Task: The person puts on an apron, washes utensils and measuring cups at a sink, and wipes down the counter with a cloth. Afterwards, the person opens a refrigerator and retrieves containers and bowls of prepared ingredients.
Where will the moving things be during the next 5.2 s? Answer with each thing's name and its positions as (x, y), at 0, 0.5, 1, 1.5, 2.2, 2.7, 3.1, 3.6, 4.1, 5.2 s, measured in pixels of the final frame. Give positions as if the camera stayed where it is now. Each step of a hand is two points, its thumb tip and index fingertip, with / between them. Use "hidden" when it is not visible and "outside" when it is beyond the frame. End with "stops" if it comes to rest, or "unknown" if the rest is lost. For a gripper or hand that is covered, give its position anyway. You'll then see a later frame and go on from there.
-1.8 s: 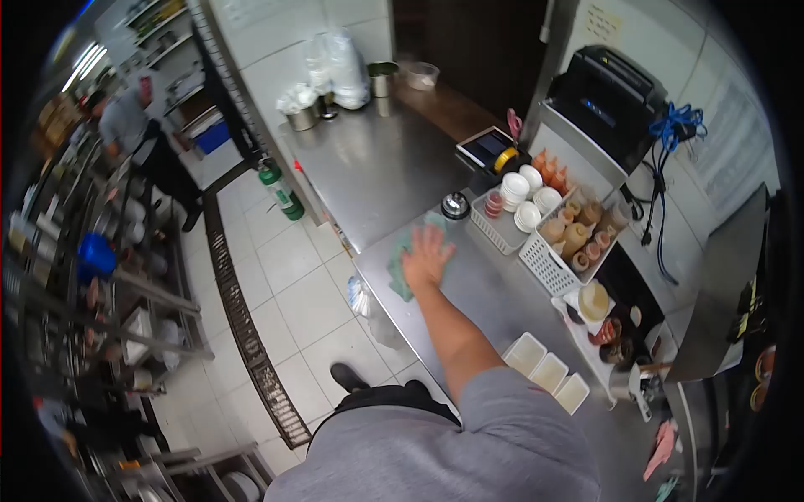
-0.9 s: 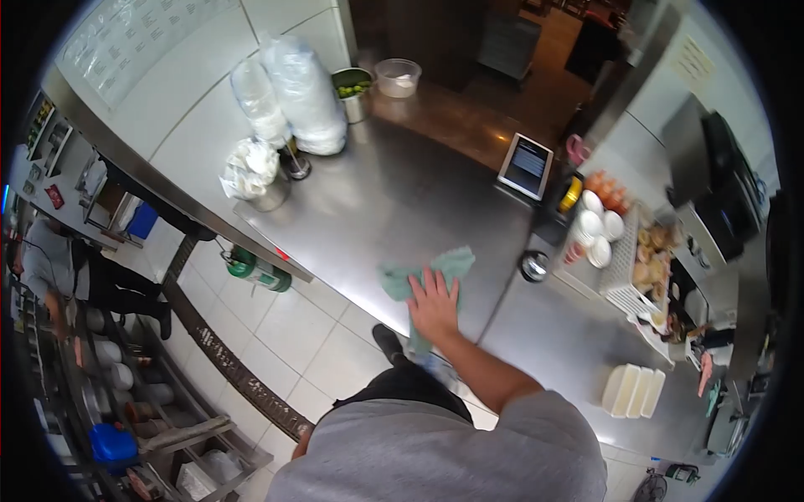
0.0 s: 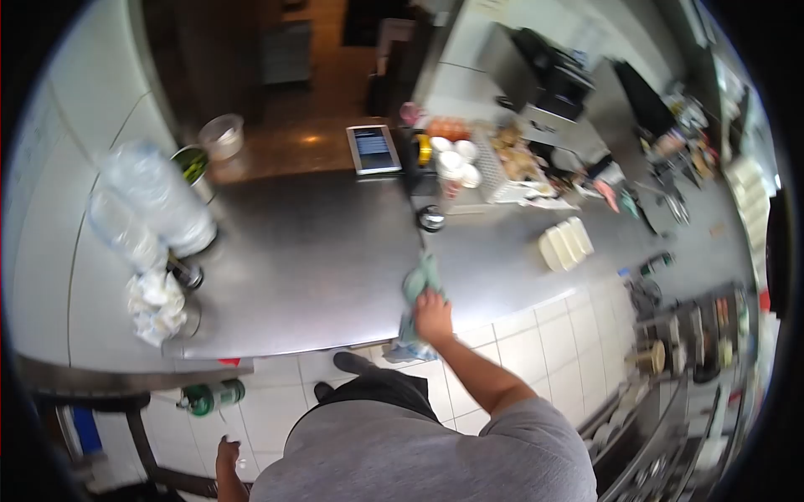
green cloth: (421, 299) (441, 336) (526, 308) (529, 260) (488, 263) (447, 255) (446, 252) (446, 252) (446, 252) hidden
left hand: (237, 438)/(236, 439) (447, 340)/(447, 326) (580, 299)/(577, 287) (518, 268)/(523, 258) (502, 262)/(503, 240) (498, 312)/(494, 302) (495, 312)/(489, 302) (467, 344)/(459, 333) outside outside
right hand: (415, 308)/(422, 296) (461, 346)/(481, 321) (586, 312)/(576, 288) (596, 274)/(602, 265) (523, 273)/(524, 266) (479, 263)/(480, 234) (574, 247)/(582, 238) (511, 257)/(513, 237) (294, 441)/(275, 430) unknown

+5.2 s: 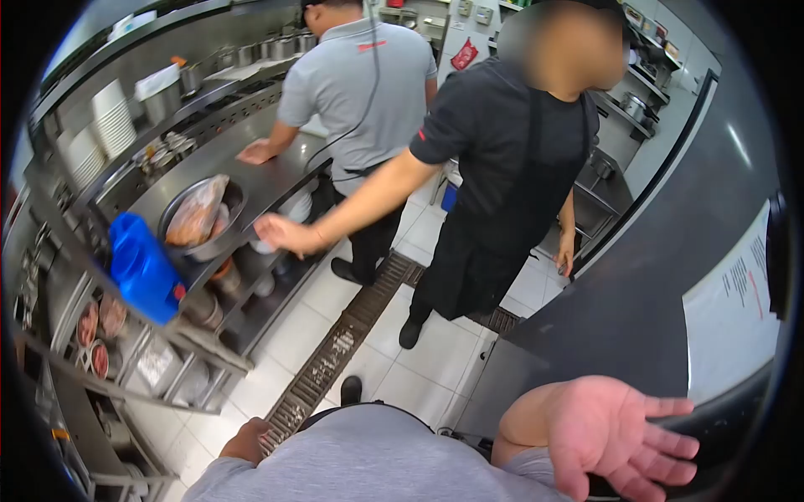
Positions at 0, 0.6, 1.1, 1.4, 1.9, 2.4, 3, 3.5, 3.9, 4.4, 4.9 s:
glass refrigerator door: hidden hidden hidden hidden hidden (737, 378) (737, 378) (737, 378) (737, 378) (747, 376) (749, 357)
left hand: (275, 427)/(272, 428) (422, 230)/(421, 230) (497, 201)/(496, 203) (517, 200)/(512, 202) (495, 181)/(491, 182) (591, 202)/(591, 205) (618, 222)/(616, 223) (642, 267)/(640, 267) (657, 290)/(655, 292) (670, 319)/(668, 321) (681, 331)/(678, 334)
right hand: (611, 488)/(669, 495) (539, 127)/(581, 127) (547, 103)/(564, 91) (573, 120)/(588, 113) (586, 134)/(596, 128) (630, 189)/(639, 189) (646, 285)/(647, 290) (650, 314)/(652, 321) (726, 329)/(731, 335) (736, 362)/(739, 364) (735, 341)/(738, 340)

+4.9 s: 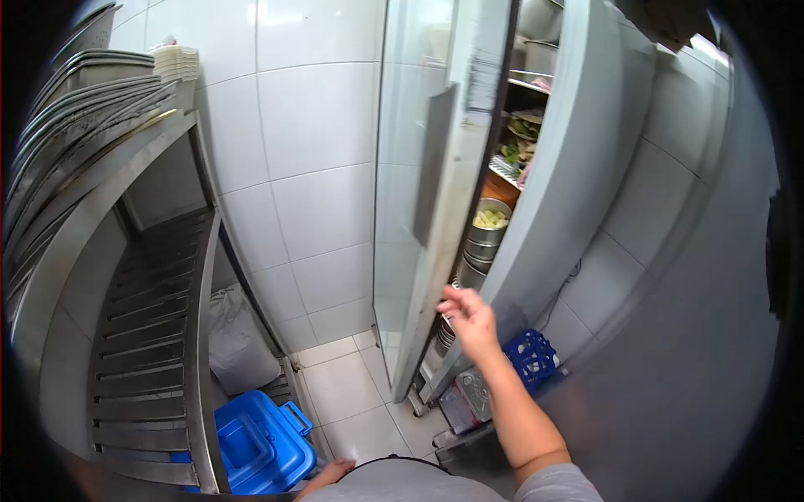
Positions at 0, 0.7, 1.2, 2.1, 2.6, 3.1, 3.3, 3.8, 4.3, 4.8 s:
glass refrigerator door: (425, 188) (297, 150) (290, 131) (304, 116) (301, 119) (284, 102) (288, 103) (268, 86) stops
stack of white plastic baskets: (177, 73) (177, 73) (177, 73) (193, 77) stops
white cutting board stacked with metal trays: (88, 132) (88, 132) (88, 132) (88, 132) (88, 132) (88, 132) (88, 132) (88, 132) (69, 157) (89, 142)
left hand: (353, 464)/(356, 462) (275, 281)/(274, 269) (250, 128)/(250, 117) (193, 64)/(180, 43) (191, 52)/(182, 37) (216, 93)/(215, 62) unknown
right hand: (453, 313)/(445, 292) (308, 241)/(319, 196) (265, 186)/(260, 149) (286, 161)/(268, 143) (286, 162)/(268, 143) (247, 125)/(241, 103) (252, 121)/(242, 102) (192, 116)/(186, 103) (175, 126)/(176, 112) (174, 135)/(175, 113)

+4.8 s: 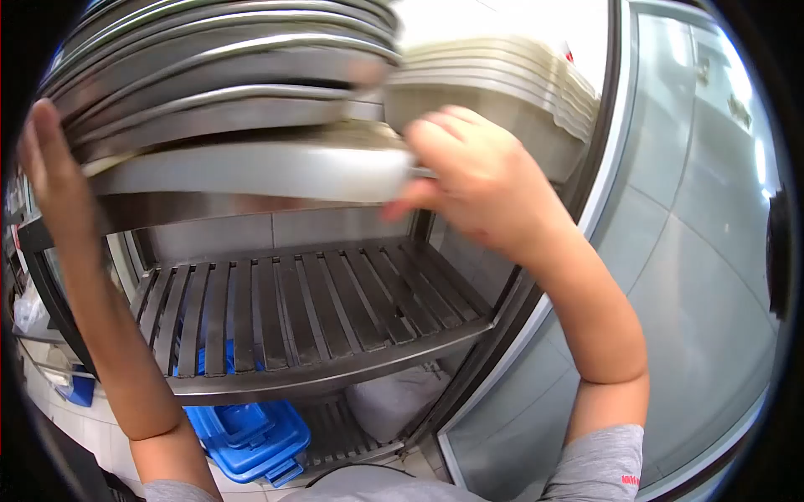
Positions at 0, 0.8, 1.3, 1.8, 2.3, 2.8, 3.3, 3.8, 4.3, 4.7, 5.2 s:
glass refrigerator door: (678, 276) (680, 311) (677, 324) (631, 385) stops
stack of white plastic baskets: (496, 100) (528, 115) (525, 130) hidden hidden hidden hidden hidden (484, 186) stops
white cutting board stacked with metal trays: (232, 107) (287, 80) stops
plastic bag of dark sauce: outside outside outside outside outside hidden hidden outside (462, 336) (347, 281) (347, 281)
steel bowl of chopped red onion: hidden hidden hidden hidden hidden hidden outside outside (507, 469) (445, 326) (436, 316)
small white cup of yellow paste: hidden hidden hidden hidden hidden hidden hidden outside (510, 461) (441, 317) (428, 305)
right hand: (394, 213)/(427, 163) (587, 217)/(584, 213) (593, 228)/(588, 219) (468, 451)/(473, 439) outside outside outside outside outside/(500, 496) (457, 345)/(456, 353) (444, 326)/(439, 335)

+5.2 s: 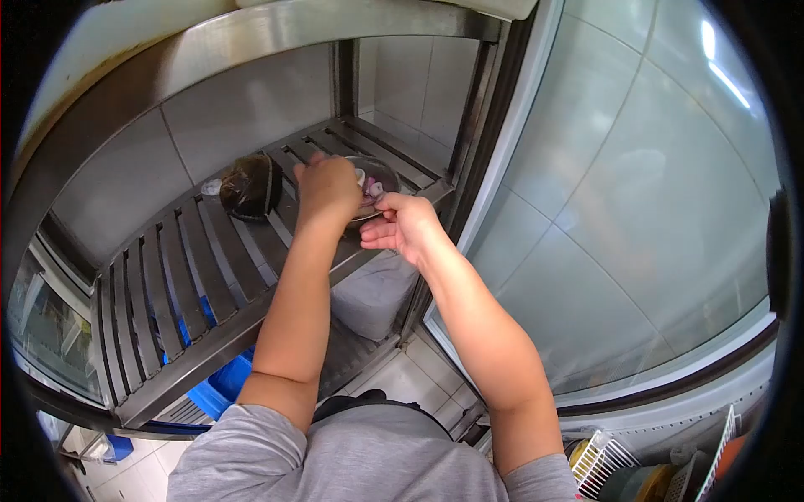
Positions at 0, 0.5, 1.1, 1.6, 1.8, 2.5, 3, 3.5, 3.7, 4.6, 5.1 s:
steel bowl of chopped red onion: (366, 188) (369, 171) (369, 171) (369, 171) (369, 171) (369, 171) (369, 171) hidden hidden hidden hidden
small white cup of yellow paste: (357, 178) (531, 254) (558, 462) (539, 483) (536, 478) (478, 432) (389, 352) (508, 421) outside outside outside
squeeze bottle of yellow liquid: outside outside outside outside outside (560, 435) (339, 180) (396, 256) hidden hidden hidden
left hand: (354, 186)/(348, 184) (502, 267)/(501, 256) (530, 477)/(590, 444) (507, 488)/(567, 475) (506, 482)/(565, 470) (465, 450)/(498, 407) (394, 373)/(398, 327) (490, 433)/(533, 402) outside/(566, 499) outside outside
right hand: (381, 198)/(379, 211) (552, 263)/(507, 241) (571, 467)/(566, 454) outside outside (524, 431)/(562, 429) (328, 217)/(369, 180) (503, 481)/(542, 486) outside outside outside

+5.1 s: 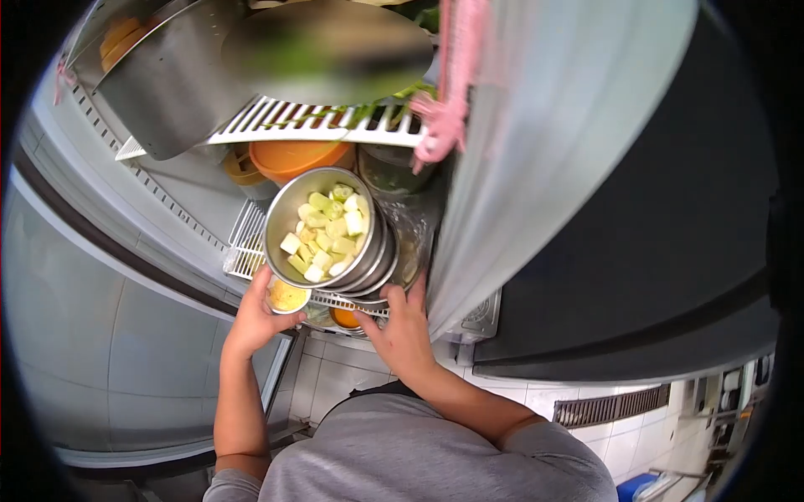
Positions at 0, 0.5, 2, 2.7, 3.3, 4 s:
small white cup of yellow paste: (288, 294) (278, 290) (270, 285) (274, 269) (251, 237) (251, 237)
stack of steel bowls with chopped pale green vegetables: (325, 231) (329, 241) (319, 234) (345, 222) (347, 222) (378, 210)
steel bowl of garlic cloves: (381, 279) (404, 301) hidden (376, 300) (388, 296) (386, 286)
left hand: (304, 319)/(285, 264) (293, 314)/(297, 258) (261, 311)/(300, 264) (271, 299)/(291, 228) (327, 294)/(299, 228) (378, 286)/(349, 205)
right hand: (364, 315)/(386, 291) (358, 316)/(381, 312) (340, 321)/(367, 322) (355, 315)/(391, 291) (361, 313)/(393, 301) (353, 306)/(384, 301)

